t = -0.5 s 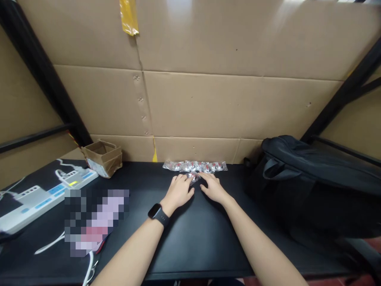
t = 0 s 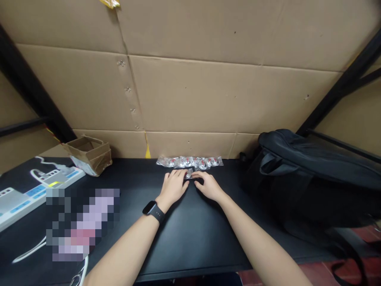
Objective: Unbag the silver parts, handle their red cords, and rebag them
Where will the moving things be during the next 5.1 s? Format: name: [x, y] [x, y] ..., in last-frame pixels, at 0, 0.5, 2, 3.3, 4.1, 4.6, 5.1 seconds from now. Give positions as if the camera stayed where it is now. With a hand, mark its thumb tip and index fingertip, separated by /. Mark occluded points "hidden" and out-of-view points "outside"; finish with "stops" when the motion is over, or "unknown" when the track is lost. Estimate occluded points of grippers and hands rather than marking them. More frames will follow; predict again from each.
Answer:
clear plastic bag: [189, 174] [191, 177] [168, 177] hidden [156, 181] stops
silver metal disc: hidden hidden [190, 182] [197, 183] [198, 183] [206, 180] [209, 182]
red cord loop: hidden hidden hidden hidden [194, 185] [198, 181] [187, 197]
left hand: [188, 180]/[189, 172] [190, 177]/[194, 179] [159, 165]/[160, 159] [178, 181]/[180, 171] [191, 182]/[194, 182] [191, 184]/[191, 182] [189, 197]/[189, 195]
right hand: [196, 182]/[191, 176] [194, 177]/[193, 177] [193, 186]/[189, 179] [201, 181]/[197, 181] [190, 191]/[189, 176] [200, 186]/[198, 175] [210, 189]/[208, 180]

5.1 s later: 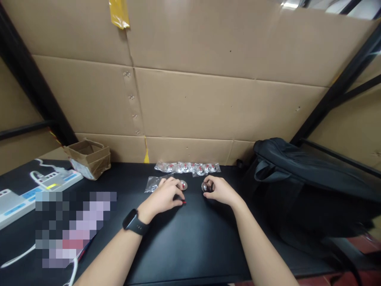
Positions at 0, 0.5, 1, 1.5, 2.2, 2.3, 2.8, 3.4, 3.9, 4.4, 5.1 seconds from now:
clear plastic bag: [153, 184] [153, 184] [153, 184] [153, 184] [153, 184] [153, 184] [147, 182] [145, 170] [148, 173] stops
silver metal disc: [182, 185] [182, 189] [180, 193] [189, 188] [212, 185] [212, 188] [212, 187] hidden hidden hidden [212, 188]
red cord loop: [183, 202] [178, 210] stops
red cord loop: [182, 186] [184, 187] [187, 188] [189, 190] [179, 203] [178, 204] stops
left hand: [186, 202]/[185, 200] [185, 188]/[186, 189] [182, 188]/[185, 190] [186, 181]/[186, 179] [184, 196]/[186, 195] [183, 199]/[185, 199] [171, 181]/[173, 180] [158, 177]/[159, 168] [177, 195]/[183, 186] [179, 201]/[186, 194] [181, 205]/[180, 207]
right hand: [206, 194]/[205, 185] [207, 188]/[206, 181] [194, 195]/[191, 189] [183, 193]/[184, 182] [214, 190]/[212, 180] [215, 192]/[213, 183] [212, 191]/[210, 182] [193, 198]/[190, 187] [193, 200]/[189, 188] [199, 197]/[194, 186] [213, 192]/[209, 184]

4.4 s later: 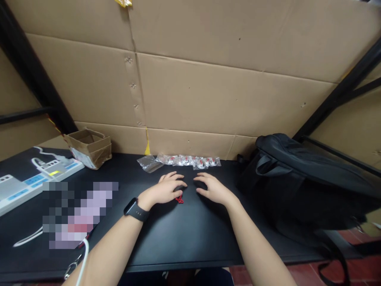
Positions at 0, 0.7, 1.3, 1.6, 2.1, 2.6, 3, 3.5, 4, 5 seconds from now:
silver metal disc: hidden [212, 181] [193, 176] [190, 177] [189, 178] [187, 177] [187, 178] [193, 184] stops
red cord loop: [180, 201] [180, 201] [180, 201] [180, 201] [180, 201] [180, 201] [180, 201] [182, 199] [182, 194] [181, 184]
red cord loop: [181, 197] [181, 197] [189, 179] [187, 179] [188, 179] [189, 179] [189, 178] [196, 182] stops
left hand: [180, 193]/[187, 187] [181, 196]/[181, 198] [190, 180]/[191, 177] [192, 178]/[193, 178] [191, 179]/[190, 181] [189, 177]/[189, 180] [185, 173]/[187, 174] [183, 203]/[182, 199] [185, 187]/[184, 188] [184, 184]/[185, 184]
right hand: [199, 190]/[195, 179] [213, 186]/[209, 177] [197, 184]/[195, 171] [192, 185]/[192, 174] [190, 186]/[191, 174] [191, 182]/[190, 177] [193, 179]/[192, 180] [198, 179]/[197, 181] [212, 189]/[208, 176] [210, 188]/[205, 176]

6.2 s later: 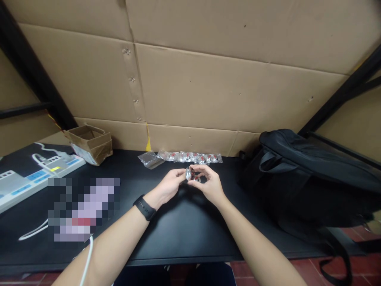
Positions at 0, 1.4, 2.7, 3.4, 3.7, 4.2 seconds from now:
silver metal disc: [189, 173] [190, 174] [184, 180] [186, 182] [184, 184] [184, 185]
red cord loop: hidden hidden [190, 180] [183, 177] [181, 181] [181, 182]
left hand: [192, 173]/[195, 174] [192, 174]/[190, 172] [193, 182]/[194, 182] [187, 180]/[188, 180] [186, 183]/[187, 181] [184, 182]/[185, 183]
right hand: [189, 182]/[193, 170] [193, 176]/[193, 173] [195, 177]/[193, 179] [198, 180]/[196, 177] [196, 180]/[194, 179] [192, 181]/[190, 179]

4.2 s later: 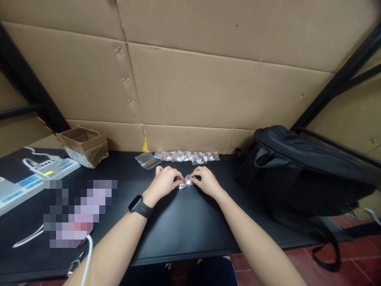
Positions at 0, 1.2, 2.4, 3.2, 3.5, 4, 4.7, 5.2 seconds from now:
clear plastic bag: [148, 160] [148, 160] [148, 160] [150, 161] [162, 170] [179, 169] stops
silver metal disc: [182, 184] [183, 167] [189, 171] [194, 171] [192, 174] [187, 174] stops
silver metal disc: [189, 180] [194, 168] [191, 171] [196, 171] [195, 173] [189, 174] stops
red cord loop: [180, 180] [180, 168] [186, 171] [187, 175] [189, 177] hidden hidden hidden
red cord loop: [191, 178] [197, 170] hidden [198, 171] [198, 173] [193, 174] hidden hidden
left hand: [183, 181]/[183, 182] [179, 166]/[180, 165] [189, 172]/[188, 171] [152, 168]/[156, 161] [158, 173]/[162, 167] [179, 178]/[183, 177] [178, 180]/[187, 171] [181, 182]/[192, 173]
right hand: [191, 180]/[188, 178] [197, 170]/[196, 169] [192, 173]/[191, 166] [190, 178]/[191, 168] [191, 180]/[191, 171] [187, 179]/[186, 172] [184, 184]/[186, 180] [185, 181]/[187, 178]

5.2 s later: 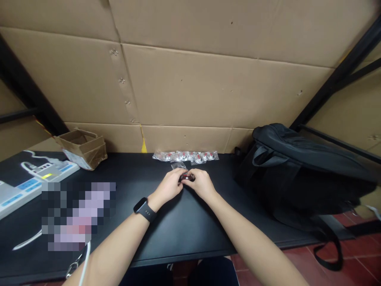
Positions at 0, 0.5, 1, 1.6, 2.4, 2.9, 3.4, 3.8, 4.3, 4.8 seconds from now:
clear plastic bag: [179, 169] [182, 171] [188, 174] [183, 179] [150, 166] [137, 169] stops
silver metal disc: [185, 177] [183, 177] [188, 173] [181, 177] [181, 182] [183, 182] [180, 176] [178, 190] stops
silver metal disc: [188, 177] [186, 176] [189, 173] [183, 180] [188, 182] [198, 178] [196, 179] [197, 180] [187, 182] [188, 183]
red cord loop: hidden hidden hidden hidden [191, 181] [200, 176] [200, 176] [200, 176] [191, 179] [191, 180]
left hand: [180, 182]/[190, 173] [179, 183]/[191, 173] [183, 176]/[186, 166] [181, 170]/[181, 169] [144, 160]/[143, 153] [180, 184]/[188, 182] [183, 178]/[183, 177] [176, 178]/[177, 179] [165, 162]/[167, 162] [170, 162]/[172, 161]
right hand: [184, 181]/[186, 178] [188, 179]/[189, 177] [187, 178]/[190, 172] [188, 182]/[188, 175] [187, 189]/[183, 179] [200, 177]/[198, 176] [188, 182]/[187, 178] [199, 179]/[197, 177] [190, 179]/[188, 177] [193, 178]/[190, 176]

